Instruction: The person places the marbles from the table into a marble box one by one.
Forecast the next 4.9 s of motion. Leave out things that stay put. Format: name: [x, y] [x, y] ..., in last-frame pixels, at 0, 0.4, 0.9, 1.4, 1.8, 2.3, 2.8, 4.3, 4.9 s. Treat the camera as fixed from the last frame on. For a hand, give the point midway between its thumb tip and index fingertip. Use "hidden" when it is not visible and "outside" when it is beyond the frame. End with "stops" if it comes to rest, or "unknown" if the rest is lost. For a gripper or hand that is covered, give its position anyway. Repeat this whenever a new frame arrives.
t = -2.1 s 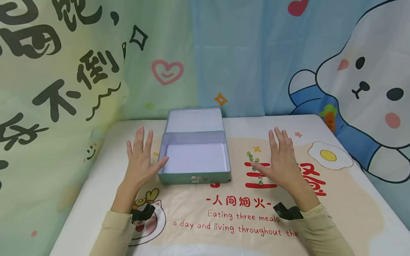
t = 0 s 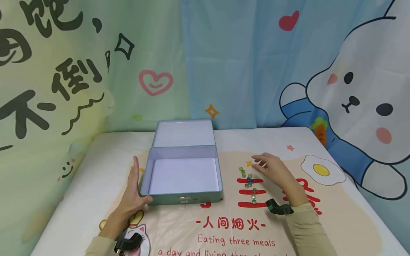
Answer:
green glass marble: [250, 176] [250, 176] [249, 175] [249, 175] [251, 169] [248, 155] [242, 153] [209, 160] [197, 167]
left hand: [151, 176] [155, 177] [159, 173] stops
right hand: [256, 161] [254, 170] [252, 174] [252, 175] [253, 168] [252, 156] [245, 153] [213, 161] [202, 167]

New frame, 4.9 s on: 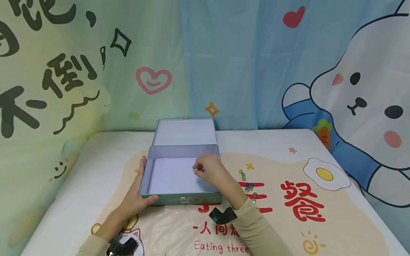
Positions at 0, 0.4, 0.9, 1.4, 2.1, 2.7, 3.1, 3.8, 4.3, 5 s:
green glass marble: [195, 169] [193, 175] [194, 178] hidden hidden hidden hidden [194, 178] stops
right hand: [200, 170] [199, 174] [199, 178] [201, 181] [202, 179] [199, 177] [198, 176] [198, 168] [222, 155] [247, 157]

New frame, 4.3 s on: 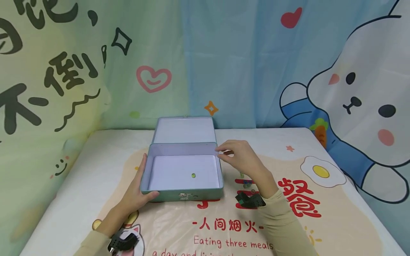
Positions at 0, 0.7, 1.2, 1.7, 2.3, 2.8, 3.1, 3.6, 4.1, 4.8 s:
right hand: [221, 153] [245, 154] [244, 161] [242, 166] [240, 168] [240, 168] [240, 167] [239, 167] [239, 165] [239, 163]

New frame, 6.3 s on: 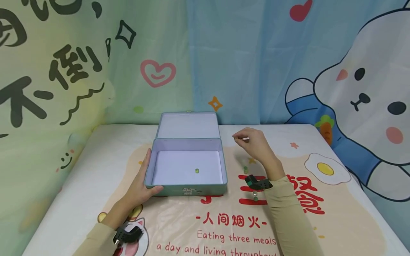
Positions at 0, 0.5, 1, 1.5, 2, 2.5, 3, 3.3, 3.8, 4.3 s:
green glass marble: [235, 138] [235, 132] [225, 138] [219, 143] [211, 150] [203, 154] [202, 159] [202, 162] [200, 164] [202, 169]
right hand: [238, 139] [238, 133] [228, 138] [222, 143] [214, 150] [207, 155] [205, 160] [205, 162] [203, 164] [208, 170]

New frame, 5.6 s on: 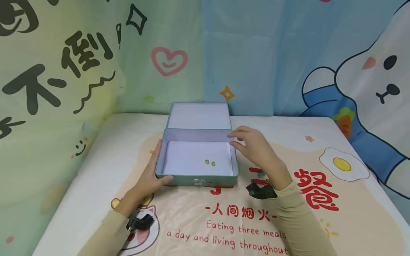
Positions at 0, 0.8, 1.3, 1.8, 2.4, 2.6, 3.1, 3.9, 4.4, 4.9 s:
pale green glass marble: [257, 160] [257, 160] [257, 160] [257, 160] [256, 160] [256, 160] [256, 160] [254, 159] [252, 154] [249, 151]
right hand: [233, 141] [264, 152] [262, 156] [260, 158] [260, 159] [260, 160] [259, 159] [256, 158] [255, 153] [252, 151]

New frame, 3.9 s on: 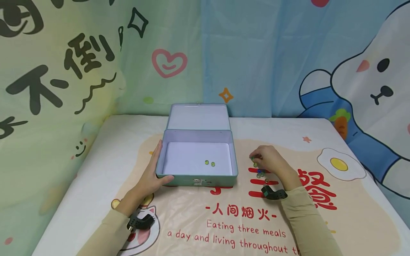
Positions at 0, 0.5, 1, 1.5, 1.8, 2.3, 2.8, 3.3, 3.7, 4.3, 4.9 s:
pale green glass marble: [253, 159] [251, 155] [248, 151] [245, 150] [242, 149] [231, 152] [214, 151] [211, 155] [211, 158] stops
right hand: [255, 158] [253, 153] [251, 151] [248, 150] [246, 150] [235, 154] [218, 153] [217, 156] stops

